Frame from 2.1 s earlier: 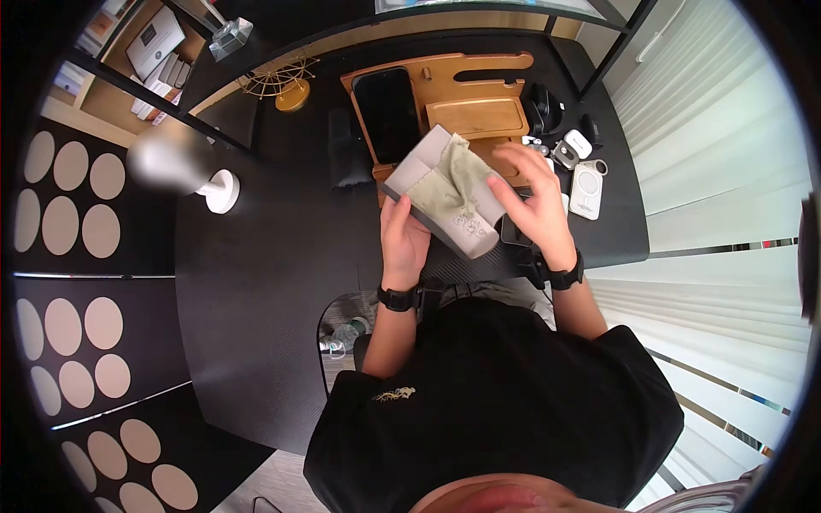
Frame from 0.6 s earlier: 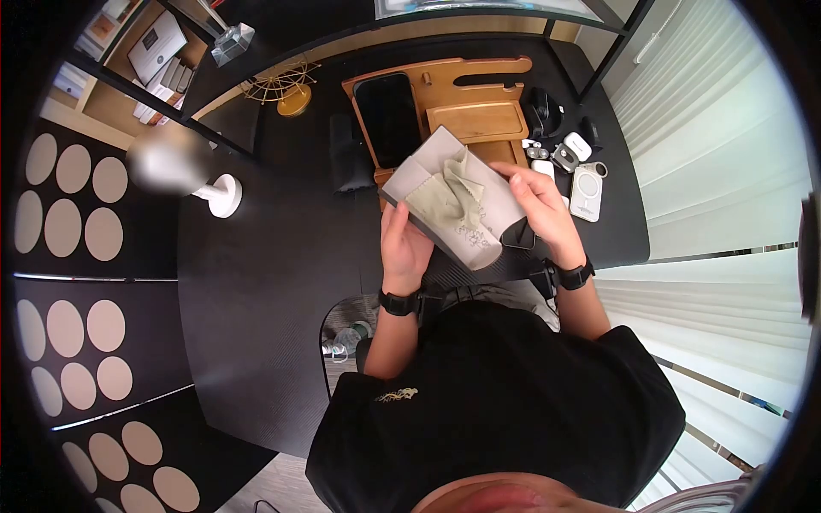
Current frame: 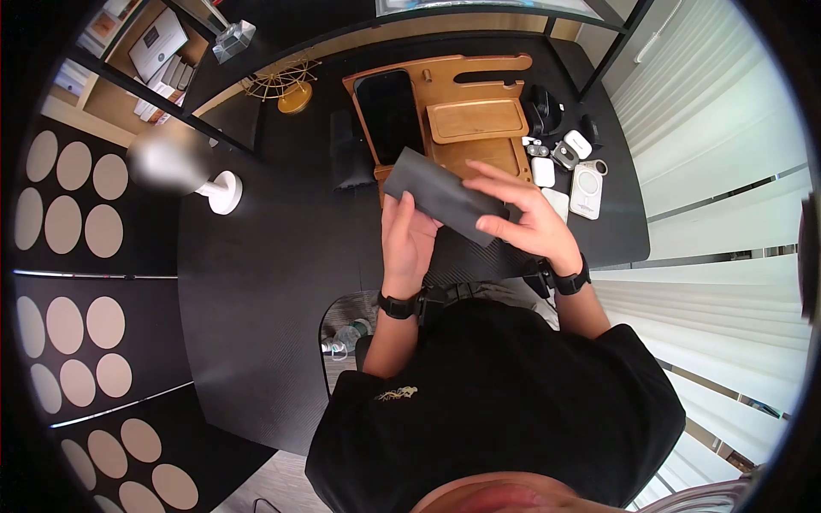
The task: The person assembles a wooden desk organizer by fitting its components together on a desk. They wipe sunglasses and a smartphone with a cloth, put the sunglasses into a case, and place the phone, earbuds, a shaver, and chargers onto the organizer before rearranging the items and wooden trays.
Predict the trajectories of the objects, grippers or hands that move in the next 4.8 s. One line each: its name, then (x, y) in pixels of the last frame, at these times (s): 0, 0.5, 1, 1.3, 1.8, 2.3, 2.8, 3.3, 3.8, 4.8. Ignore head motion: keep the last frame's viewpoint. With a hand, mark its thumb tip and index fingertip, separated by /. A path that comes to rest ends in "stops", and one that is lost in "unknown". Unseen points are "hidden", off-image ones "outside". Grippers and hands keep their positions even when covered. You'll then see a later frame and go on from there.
gray folding glasses case: (444, 196) (442, 200) (286, 169) (295, 181) (318, 180) stops
tin base with black foam insert: (516, 225) (516, 225) (516, 225) (516, 225) (514, 223) (472, 207) (469, 202) (450, 196) (446, 192) (458, 205)
silver teardrop-shaped ring tool: (597, 165) (597, 165) (597, 165) (597, 165) (597, 165) (597, 165) (600, 166) (604, 166) (600, 161) (456, 205)
left hand: (401, 191)/(413, 166) (400, 201)/(393, 164) (292, 203)/(274, 195) (295, 196)/(277, 196) (321, 201)/(297, 185) (442, 195)/(452, 175) (447, 193)/(460, 175) (423, 180)/(453, 176) (420, 181)/(452, 173) (432, 185)/(457, 176)
right hand: (478, 227)/(469, 182) (481, 215)/(476, 180) (520, 186)/(517, 165) (536, 209)/(539, 182) (516, 251)/(512, 201) (473, 239)/(473, 177) (568, 168)/(574, 149) (608, 176)/(605, 156) (610, 164)/(617, 161) (458, 193)/(456, 181)

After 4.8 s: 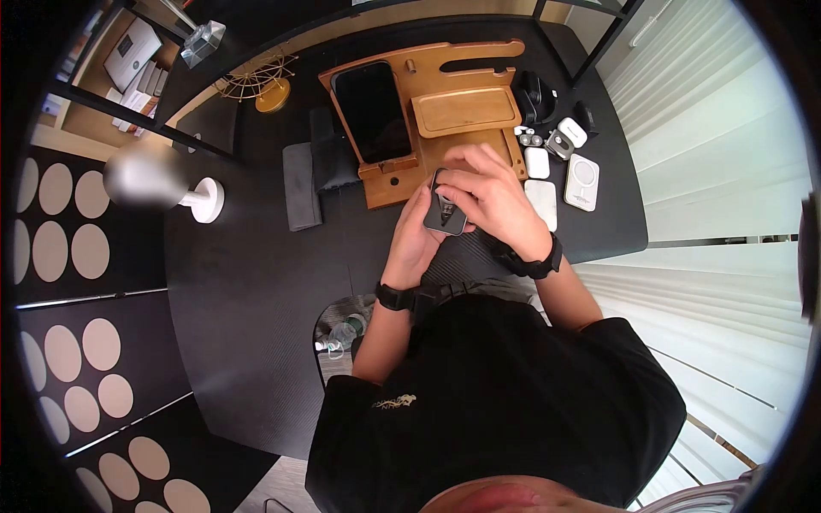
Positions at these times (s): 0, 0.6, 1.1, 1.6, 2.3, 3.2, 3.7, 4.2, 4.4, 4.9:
tin base with black foam insert: (448, 203) (447, 203) (449, 207) (441, 199) (446, 194) (450, 193) (467, 182) (443, 156) stops
silver tin lid: (541, 204) (541, 204) (541, 204) (540, 205) (506, 193) (455, 191) (469, 180) (443, 154) stops
left hand: (419, 185)/(445, 173) (440, 195)/(449, 174) (442, 196)/(455, 182) (427, 186)/(447, 173) (428, 188)/(446, 172) (443, 196)/(444, 164) (420, 189)/(419, 166) (415, 193)/(425, 191) (416, 193)/(427, 192) (457, 203)/(458, 195)
right hand: (447, 194)/(445, 180) (455, 187)/(458, 173) (453, 189)/(462, 184) (541, 218)/(546, 178) (510, 230)/(506, 169) (460, 224)/(448, 163) (472, 208)/(462, 154) (448, 179)/(441, 143) (476, 191)/(473, 157) (578, 209)/(590, 161)

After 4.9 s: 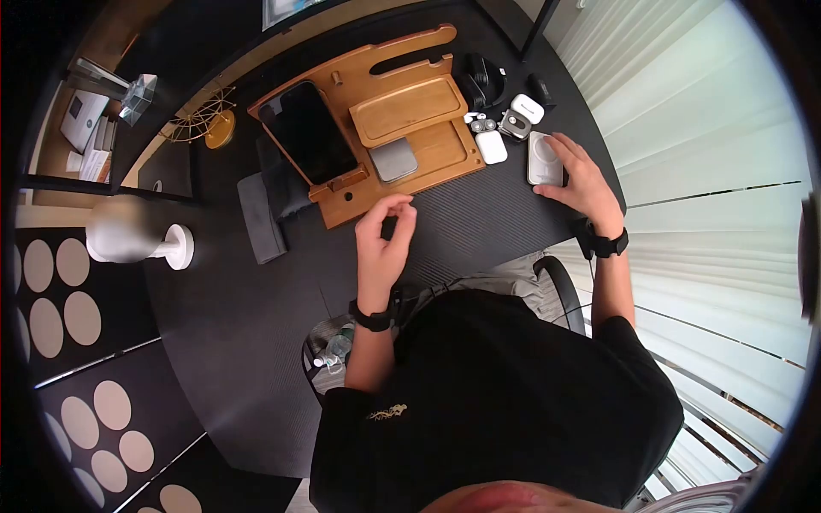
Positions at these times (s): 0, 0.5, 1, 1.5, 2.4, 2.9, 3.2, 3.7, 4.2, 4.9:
white magnetic power bank: (545, 160) (476, 182) (427, 152) stops
white square AirPods case: (491, 147) (491, 147) (491, 148) (491, 148) (422, 188) (423, 192) (415, 185) stops
white earbud: (470, 118) (470, 118) (470, 118) (470, 118) (470, 118) (470, 118) (470, 118) (469, 116) (475, 134) (458, 150)
left hand: (410, 211)/(410, 202) (398, 201)/(400, 190) (392, 200)/(399, 189) (391, 198)/(398, 188) (409, 194)/(420, 178) (399, 199)/(419, 180) (401, 192)/(415, 176) unknown
right hand: (543, 190)/(548, 137) (486, 212)/(472, 157) (439, 178)/(419, 133) (493, 168)/(492, 136) (428, 208)/(424, 171) (441, 170)/(436, 160) (486, 120)/(483, 110) (475, 135)/(472, 126) (484, 142)/(483, 134) (465, 160)/(465, 155)

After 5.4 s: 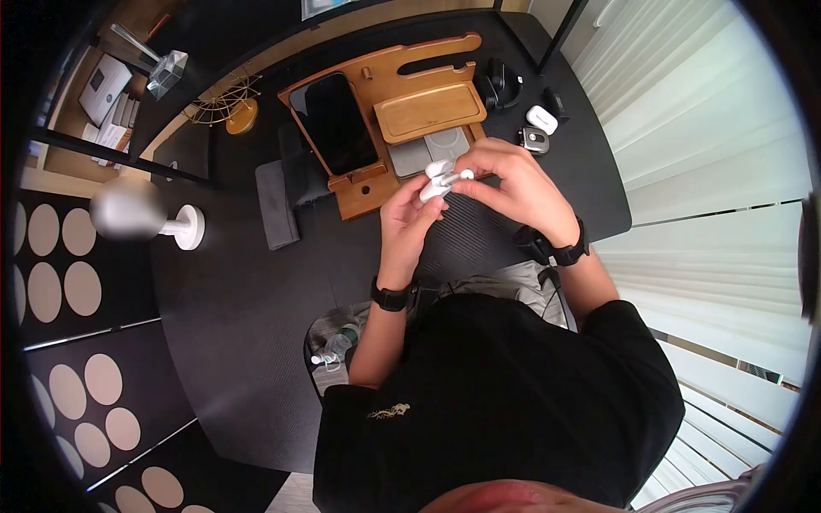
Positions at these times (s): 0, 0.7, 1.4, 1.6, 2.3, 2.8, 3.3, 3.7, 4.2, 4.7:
white earbud: (506, 124) (506, 124) (506, 124) (506, 124) (506, 124) (500, 136) (497, 142) (498, 147) (492, 130) (457, 173)
right hand: (461, 185)/(461, 172) (464, 189)/(455, 174) (470, 184)/(462, 171) (474, 178)/(466, 165) (465, 191)/(457, 181) (498, 144)/(493, 132) (503, 143)/(502, 135) (506, 143)/(507, 141) (500, 133)/(505, 130) (459, 187)/(462, 174)

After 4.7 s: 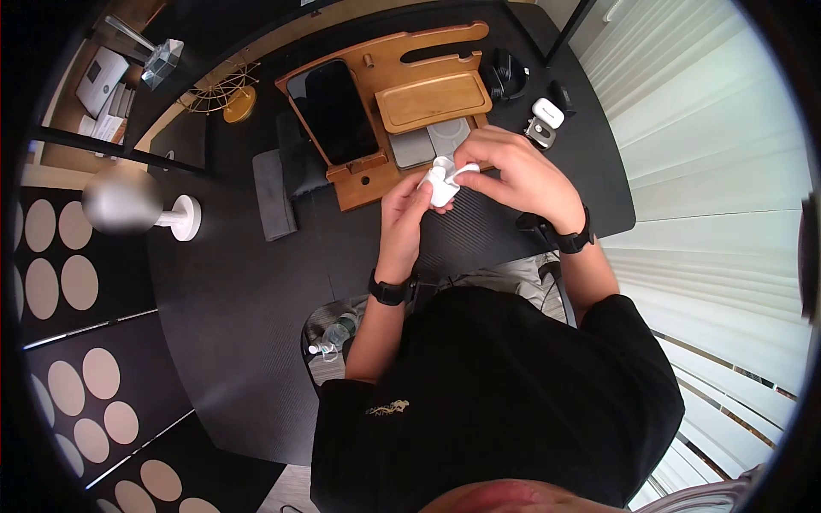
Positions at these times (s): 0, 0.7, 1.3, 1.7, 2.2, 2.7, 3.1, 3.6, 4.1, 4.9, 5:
white square AirPods case: (441, 183) (443, 183) (436, 180) (410, 118) (397, 106) stops
black and silver mini shaver: (540, 132) (540, 132) (540, 132) (540, 132) (540, 132) (537, 132) (534, 131) (509, 131) (427, 170) (420, 179) (422, 179)
small translucent shaver cap: (510, 153) (510, 153) (510, 153) (510, 153) (510, 153) (510, 153) (510, 153) (510, 153) (510, 153) (497, 136) (468, 148)
left hand: (426, 183)/(443, 173) (425, 184)/(442, 173) (430, 180)/(439, 168) (411, 176)/(423, 160) (419, 181)/(431, 169) (430, 186)/(441, 175) (432, 185)/(444, 177) (442, 191)/(454, 172) (410, 176)/(441, 166) (391, 178)/(427, 173) (393, 179)/(428, 173)
right hand: (462, 181)/(466, 167) (463, 157)/(465, 148) (445, 200)/(438, 167) (415, 137)/(406, 100) (427, 114)/(425, 82) (535, 147)/(539, 122) (530, 139)/(537, 114) (512, 148)/(510, 116) (444, 191)/(445, 150) (506, 150)/(506, 129) (476, 164)/(477, 139)

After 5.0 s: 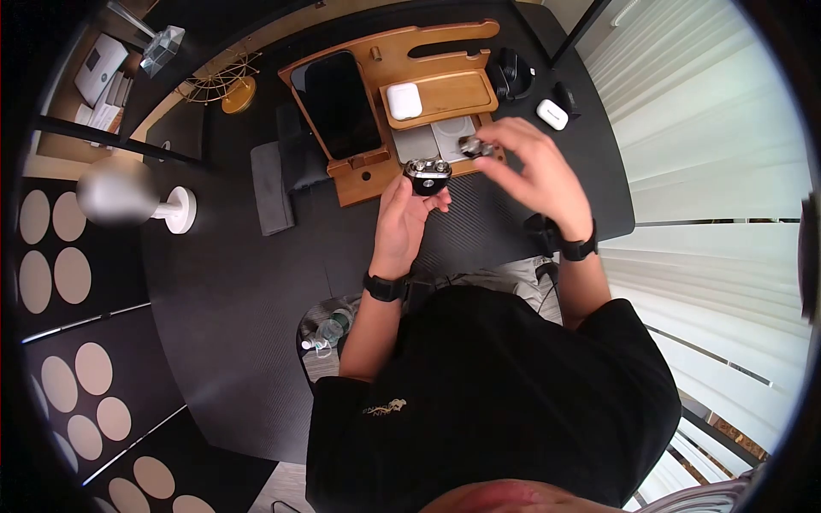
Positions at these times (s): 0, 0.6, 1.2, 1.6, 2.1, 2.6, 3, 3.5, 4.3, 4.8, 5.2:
black and silver mini shaver: (427, 177) (434, 176) (446, 109) (437, 94) stops
small translucent shaver cap: (476, 147) (432, 163) (441, 94) (431, 84) stops
white oblong earbud case with lettering: (553, 114) (553, 114) (553, 114) (553, 114) (553, 114) (546, 132) (526, 119) (473, 88) stops
black headphones: (513, 74) (513, 74) (513, 74) (513, 74) (513, 74) (513, 74) (513, 74) (513, 74) (513, 74) (516, 77) (546, 102)
left hand: (398, 176)/(433, 171) (412, 178)/(439, 167) (407, 174)/(434, 160) (406, 176)/(431, 167) (435, 188)/(438, 176) (457, 205)/(447, 177) (465, 191)/(456, 162) unknown
right hand: (484, 164)/(485, 139) (448, 190)/(443, 154) (445, 131)/(448, 85) (437, 113)/(434, 70) (535, 95)/(539, 76) (544, 148)/(540, 116) (516, 139)/(520, 101) (469, 110)/(472, 71) (548, 102)/(556, 81) (522, 75)/(535, 71) (557, 89)/(575, 100)

